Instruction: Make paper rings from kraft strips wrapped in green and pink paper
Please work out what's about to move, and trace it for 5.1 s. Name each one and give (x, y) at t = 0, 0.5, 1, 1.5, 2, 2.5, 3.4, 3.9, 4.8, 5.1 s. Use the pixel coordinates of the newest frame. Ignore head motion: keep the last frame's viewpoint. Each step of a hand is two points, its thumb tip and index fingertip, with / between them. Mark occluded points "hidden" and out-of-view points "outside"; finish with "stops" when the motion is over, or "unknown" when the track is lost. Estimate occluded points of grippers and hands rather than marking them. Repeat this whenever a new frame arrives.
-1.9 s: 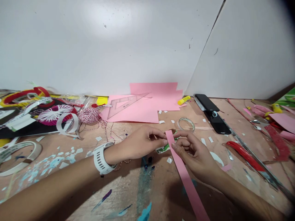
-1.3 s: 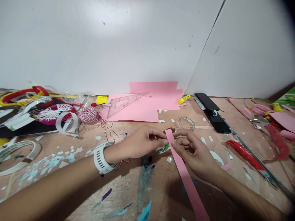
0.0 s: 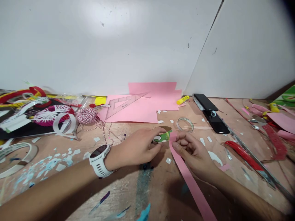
long pink paper strip: (188, 177) (181, 177) (180, 177) (179, 178) (179, 178) (176, 178) (186, 182) (79, 180) (91, 182) (96, 188)
kraft ring with green paper: (162, 135) (161, 135) (159, 133) (159, 134) (159, 136) (160, 144) (149, 157) stops
thin white tape roll: (185, 125) (185, 125) (185, 125) (185, 125) (185, 125) (185, 125) (185, 126) (166, 134) (134, 105) (140, 113)
left hand: (161, 145)/(171, 134) (157, 146)/(167, 138) (155, 147)/(160, 144) (155, 149)/(158, 147) (161, 155)/(159, 147) (169, 177)/(168, 145) (180, 212)/(188, 206) (146, 126)/(150, 122) (159, 124)/(162, 110) (156, 132)/(170, 117)
right hand: (173, 143)/(172, 144) (172, 147)/(168, 145) (171, 149)/(169, 147) (171, 151)/(167, 149) (170, 152)/(168, 150) (170, 154)/(170, 151) (183, 131)/(182, 127) (186, 131)/(174, 127) (156, 122)/(159, 101) (162, 120)/(160, 107)

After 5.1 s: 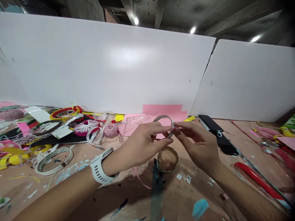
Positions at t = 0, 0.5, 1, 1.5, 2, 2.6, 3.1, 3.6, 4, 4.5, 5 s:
long pink paper strip: (138, 173) (141, 177) (131, 159) (128, 155) (126, 162) (133, 153) (130, 158) (147, 159) (171, 167) (176, 167) (176, 165)
thin white tape roll: (163, 128) (164, 129) (166, 133) (163, 135) (163, 140) (165, 143) (185, 172) (183, 168) (182, 170) (186, 175) (186, 175)
left hand: (173, 140)/(181, 131) (169, 139)/(177, 138) (166, 136)/(168, 133) (160, 129)/(162, 129) (164, 129)/(164, 135) (152, 111)/(158, 116) (154, 112)/(160, 119) (169, 129)/(171, 126) (172, 130)/(174, 129) (175, 135)/(183, 135) (176, 136)/(179, 134)
right hand: (176, 133)/(174, 124) (178, 129)/(176, 130) (182, 123)/(179, 120) (185, 128)/(181, 118) (179, 132)/(184, 113) (182, 140)/(180, 136) (176, 143)/(174, 134) (174, 137)/(175, 131) (174, 139)/(175, 140) (177, 139)/(176, 139) (178, 139)/(177, 139)

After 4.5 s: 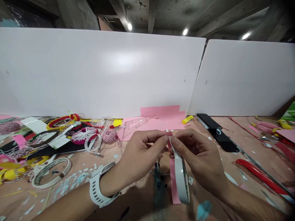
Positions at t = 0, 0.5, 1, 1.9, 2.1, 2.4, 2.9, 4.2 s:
long pink paper strip: (173, 171) (173, 169) (171, 163) (173, 163) stops
left hand: (171, 137)/(179, 137) (172, 139)/(175, 136) (172, 139)/(177, 137) (171, 140)/(180, 137) (171, 140)/(180, 138) (171, 141)/(180, 138) (171, 140)/(179, 137) (173, 144)/(181, 138)

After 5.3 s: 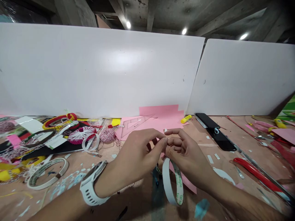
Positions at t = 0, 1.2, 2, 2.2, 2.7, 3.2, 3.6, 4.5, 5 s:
long pink paper strip: (183, 177) (174, 174) (173, 171) (172, 170) (172, 187) (156, 166) (160, 174) (152, 142) (156, 141)
thin white tape roll: (173, 182) (162, 183) (164, 182) (164, 185) (164, 189) (167, 187) (178, 164) (171, 175) (170, 164)
left hand: (167, 141)/(169, 146) (162, 133)/(163, 138) (165, 134)/(164, 140) (165, 134)/(165, 140) (167, 142)/(167, 134) (166, 145)/(165, 153) (159, 140)/(157, 145) (164, 149)/(162, 139) (164, 145)/(164, 139)
right hand: (163, 143)/(166, 136) (160, 149)/(162, 134) (159, 148)/(159, 148) (159, 150)/(154, 146) (158, 155)/(156, 153) (152, 178)/(159, 138) (162, 160)/(167, 149) (162, 151)/(156, 154) (168, 156)/(162, 150)

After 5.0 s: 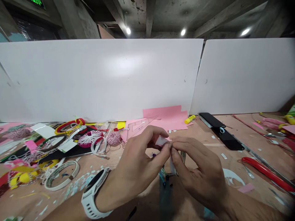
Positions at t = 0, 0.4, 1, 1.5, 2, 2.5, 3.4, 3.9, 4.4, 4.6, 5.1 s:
long pink paper strip: (161, 142) (163, 141) (170, 154) (219, 203) (188, 204) (193, 205) (197, 208) (195, 206) stops
thin white tape roll: (176, 163) (188, 155) (197, 149) (199, 149) (196, 151) (195, 151) (194, 153) (196, 151) (190, 160) (187, 174) (175, 167)
left hand: (169, 145)/(168, 139) (164, 139)/(164, 131) (160, 141)/(166, 143) (171, 166)/(167, 165) (146, 188)/(151, 184) outside/(163, 199) outside/(166, 212) (170, 171)/(166, 169) (187, 172)/(181, 143) (199, 197)/(189, 144) (189, 185)/(183, 153)
right hand: (173, 156)/(167, 150) (174, 162)/(163, 152) (194, 141)/(194, 143) (202, 138)/(198, 137) (200, 144)/(197, 139) (205, 145)/(203, 140) (204, 147)/(201, 141) (204, 144)/(201, 138) (198, 148)/(197, 144) (192, 159)/(191, 152) (196, 160)/(199, 156)

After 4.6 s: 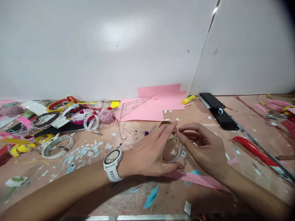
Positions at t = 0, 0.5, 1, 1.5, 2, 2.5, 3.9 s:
thin white tape roll: (171, 149) (160, 143) (153, 138) (157, 143) (153, 138) (153, 143) (152, 137)
left hand: (180, 169)/(178, 122) (172, 159)/(170, 130) (155, 141)/(163, 131) (169, 156)/(171, 133) (164, 145)/(161, 129) (155, 130)/(156, 136) (142, 126)/(151, 120)
right hand: (179, 136)/(179, 129) (182, 137)/(185, 133) (179, 153)/(170, 153) (175, 139)/(175, 136) (178, 136)/(181, 133) (188, 126)/(191, 123) (172, 157)/(174, 161)

